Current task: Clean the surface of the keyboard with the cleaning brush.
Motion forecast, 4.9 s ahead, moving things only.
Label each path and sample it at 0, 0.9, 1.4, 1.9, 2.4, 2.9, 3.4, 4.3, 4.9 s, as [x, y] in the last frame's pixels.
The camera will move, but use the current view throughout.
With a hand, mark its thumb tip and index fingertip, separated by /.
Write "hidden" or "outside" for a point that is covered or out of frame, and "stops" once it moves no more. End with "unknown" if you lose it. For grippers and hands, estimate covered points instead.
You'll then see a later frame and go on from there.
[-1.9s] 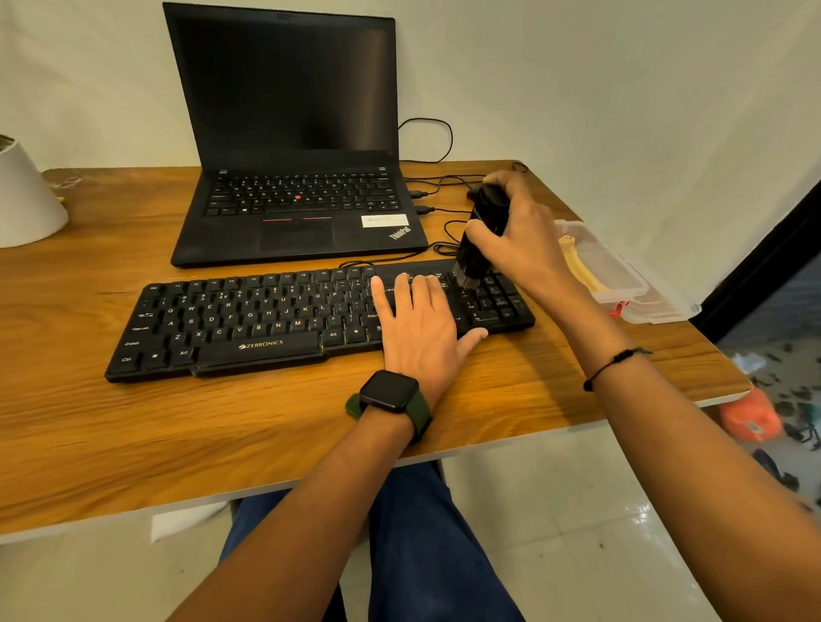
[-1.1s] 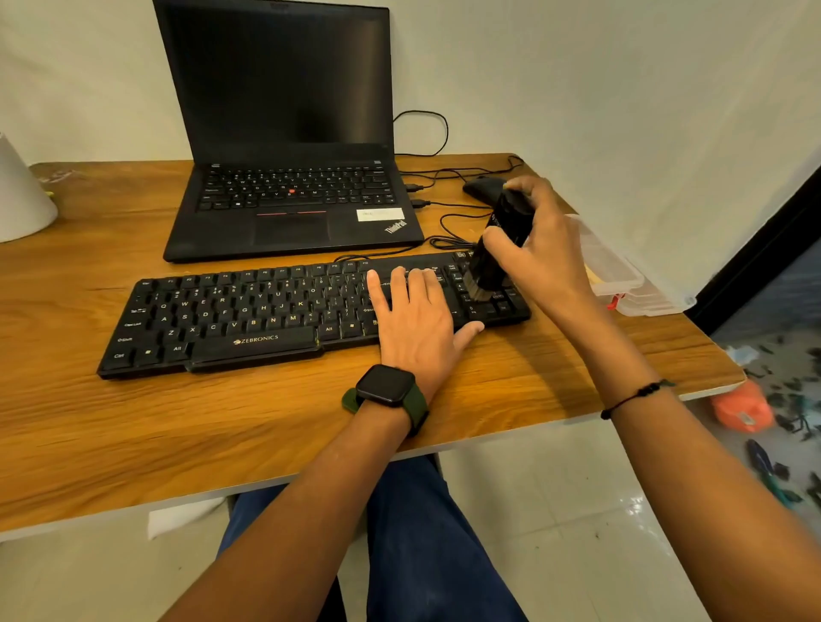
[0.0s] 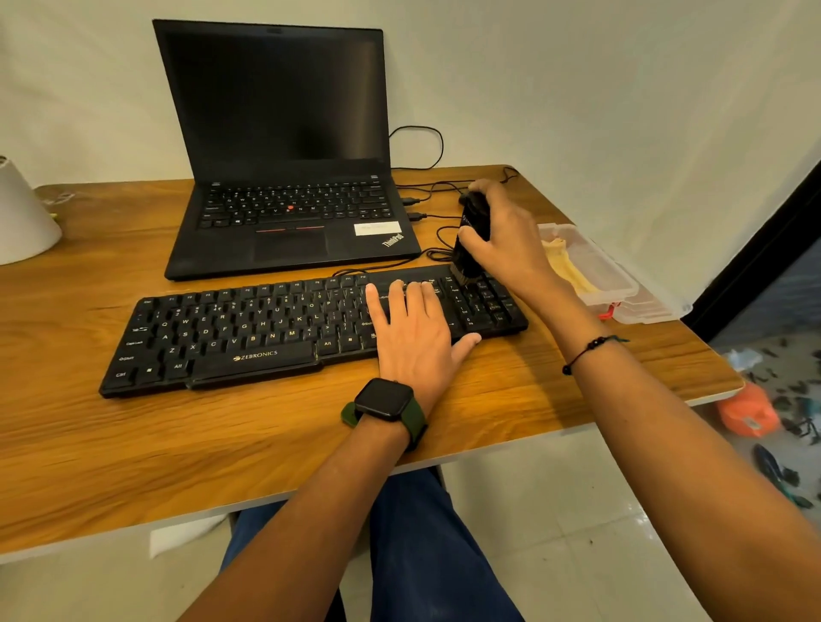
black cleaning brush: [472, 236] [484, 245] [468, 234] [494, 269] [493, 269] [490, 262] [502, 259] [483, 233] [489, 234]
left hand: [478, 327]/[421, 279] [477, 342]/[472, 349] [476, 338]/[473, 342] [479, 341]/[477, 338] [480, 342]/[480, 330] stops
right hand: [461, 226]/[469, 189] [476, 231]/[475, 196] [459, 219]/[461, 186] [483, 250]/[468, 213] [483, 248]/[471, 210] [482, 239]/[475, 199] [493, 233]/[483, 190] [477, 207]/[475, 170] [484, 203]/[479, 167]

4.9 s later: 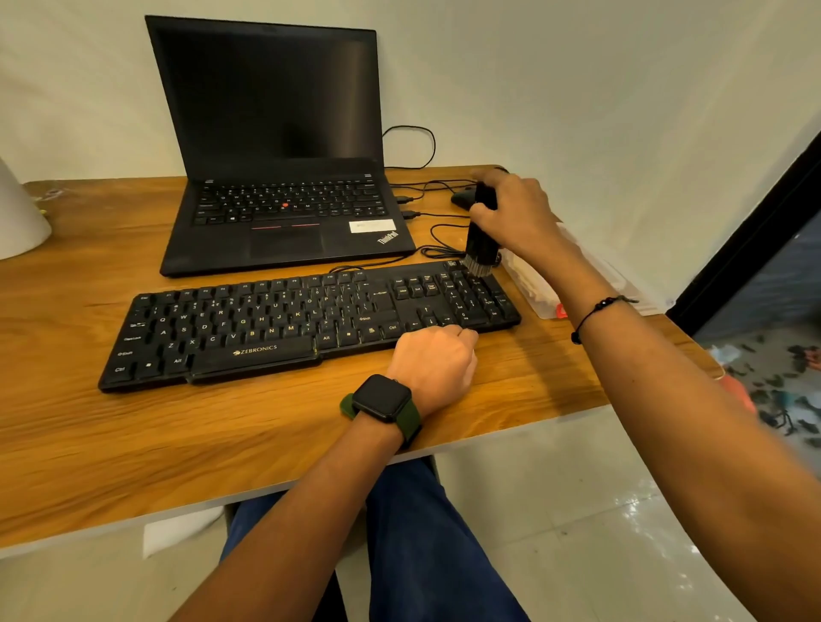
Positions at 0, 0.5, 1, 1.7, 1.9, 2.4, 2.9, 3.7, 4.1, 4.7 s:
black cleaning brush: [482, 231] [494, 263] [480, 241] [500, 244] [490, 256] [512, 252] [487, 240] [492, 237] [514, 270] [502, 257]
right hand: [478, 201]/[473, 165] [477, 234]/[471, 204] [474, 217]/[473, 181] [499, 214]/[495, 175] [487, 227]/[486, 188] [509, 222]/[505, 182] [481, 213]/[479, 178] [490, 212]/[488, 180] [501, 240]/[496, 207] [497, 232]/[491, 196]

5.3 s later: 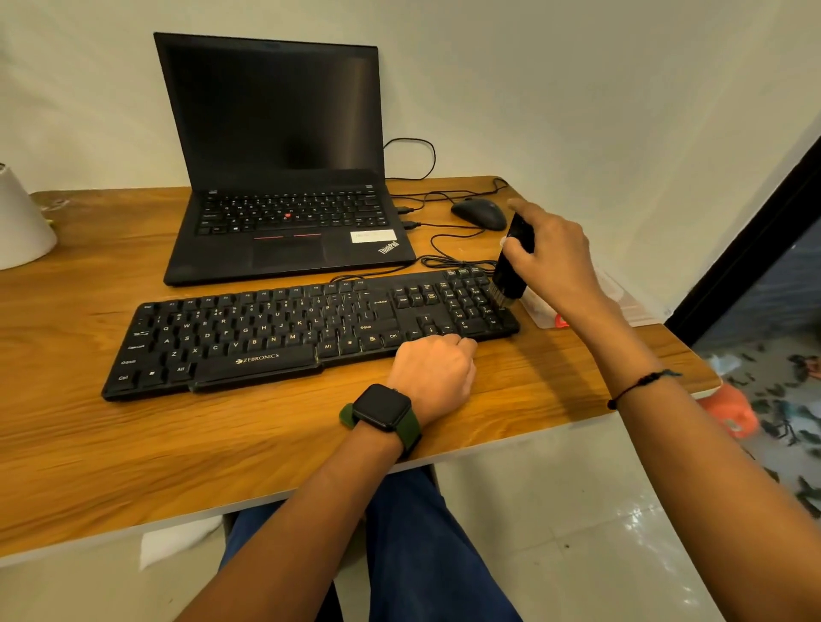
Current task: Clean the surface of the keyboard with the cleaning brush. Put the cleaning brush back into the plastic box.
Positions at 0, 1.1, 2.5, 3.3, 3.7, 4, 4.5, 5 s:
black cleaning brush: [513, 260] [448, 238] [470, 241] [476, 229] [484, 247] [504, 270] [530, 370] [516, 375]
left hand: [474, 346]/[472, 334] [475, 344]/[474, 332] [474, 345]/[472, 333] [474, 345]/[473, 331] [474, 347]/[474, 333] [480, 349]/[473, 340] [516, 396]/[483, 313] [504, 385]/[488, 345]
right hand: [507, 234]/[509, 196] [439, 216]/[434, 184] [463, 215]/[458, 190] [477, 203]/[477, 174] [481, 221]/[481, 190] [510, 267]/[521, 232] [551, 392]/[568, 360] [531, 392]/[544, 374]

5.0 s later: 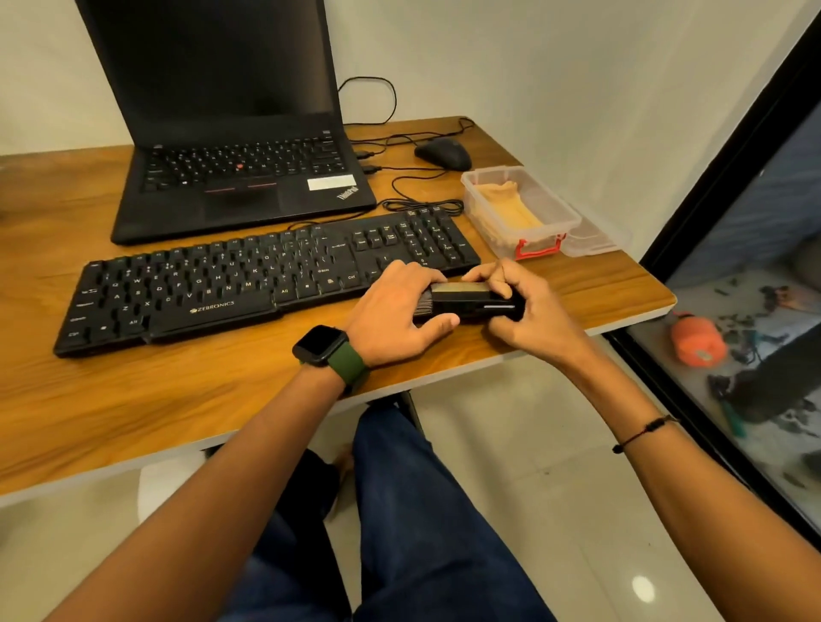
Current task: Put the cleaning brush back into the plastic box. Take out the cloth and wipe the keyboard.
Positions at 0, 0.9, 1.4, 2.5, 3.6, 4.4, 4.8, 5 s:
black cleaning brush: [470, 301] [471, 314] [469, 314] [457, 320] stops
yellow cloth: [509, 207] [509, 207] [486, 191] [320, 198] [58, 270] [34, 231] [39, 284] [58, 302]
left hand: [459, 312]/[448, 279] [470, 315]/[456, 279] [466, 308]/[452, 286] [271, 167]/[299, 183] [133, 313]/[7, 287] [93, 288]/outside [138, 327]/outside [116, 327]/outside
right hand: [489, 320]/[499, 300] [515, 195]/[507, 197] [493, 200]/[497, 189] [327, 179]/[303, 162] [112, 260]/[73, 252] [115, 242]/[63, 212] [85, 280]/[50, 280] [86, 314]/[78, 334]

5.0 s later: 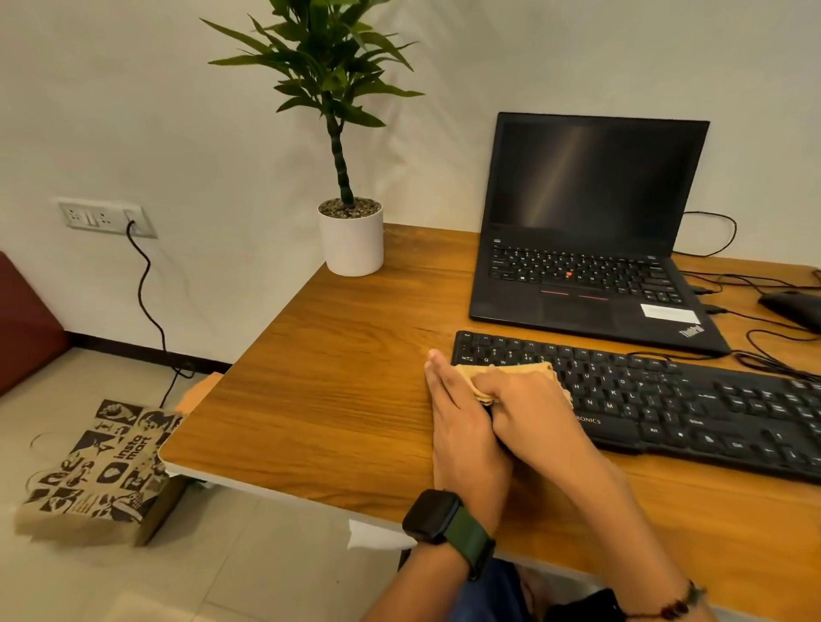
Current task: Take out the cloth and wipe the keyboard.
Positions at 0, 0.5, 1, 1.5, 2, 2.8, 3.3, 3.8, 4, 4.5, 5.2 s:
yellow cloth: [488, 377] [504, 343] [467, 350] [510, 365] [487, 338] [538, 394] [516, 341] [539, 405] [549, 427] [565, 311] [590, 410]
left hand: [493, 404]/[432, 342] [546, 412]/[436, 344] [523, 417]/[435, 344] [531, 423]/[468, 340] [545, 417]/[454, 344] [538, 433]/[473, 345] [550, 441]/[486, 355] [541, 434]/[480, 354] [522, 415]/[476, 354] [600, 435]/[519, 356] [596, 432]/[514, 358]
right hand: [488, 389]/[469, 399] [529, 343]/[496, 345] [487, 354]/[456, 336] [539, 358]/[503, 356] [513, 341]/[484, 319] [562, 384]/[519, 376] [547, 341]/[515, 324] [556, 416]/[520, 407] [566, 443]/[537, 447] [599, 316]/[564, 302] [615, 429]/[568, 403]

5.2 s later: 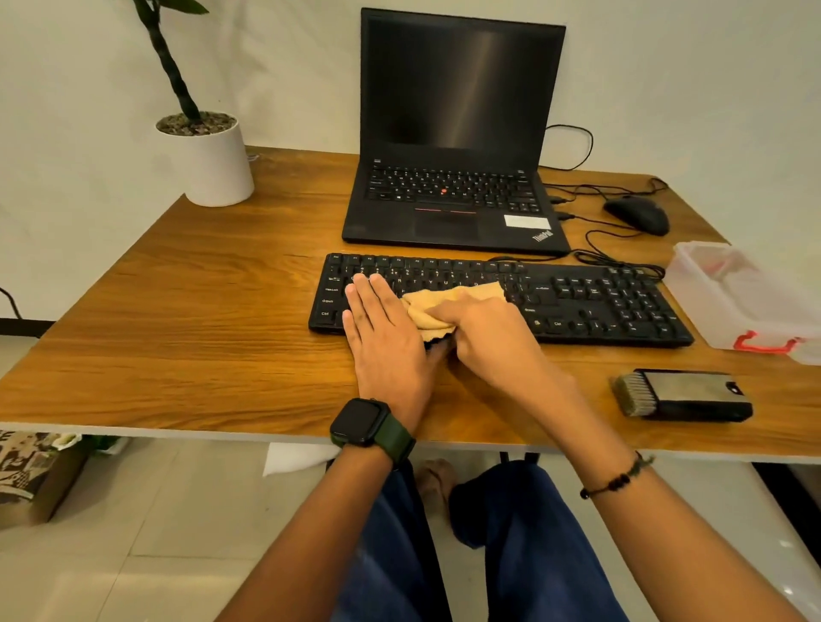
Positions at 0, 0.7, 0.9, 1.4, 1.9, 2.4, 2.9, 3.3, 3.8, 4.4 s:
yellow cloth: [437, 309] [463, 234] [447, 257] [457, 297] [476, 324] [482, 262] [504, 307] [521, 321] [553, 255] [521, 273]
left hand: [446, 329]/[368, 270] [462, 329]/[387, 262] [461, 329]/[388, 265] [459, 332]/[386, 268] [470, 332]/[395, 272] [536, 320]/[458, 258] [526, 318]/[455, 257] [499, 314]/[450, 262] [541, 329]/[465, 257] [567, 328]/[495, 257]
right hand: [455, 323]/[421, 306] [489, 229]/[462, 221] [479, 259]/[453, 253] [483, 301]/[449, 289] [509, 303]/[469, 297] [511, 255]/[483, 251] [529, 305]/[515, 312] [543, 319]/[525, 329] [580, 243]/[547, 246] [552, 261]/[519, 254]

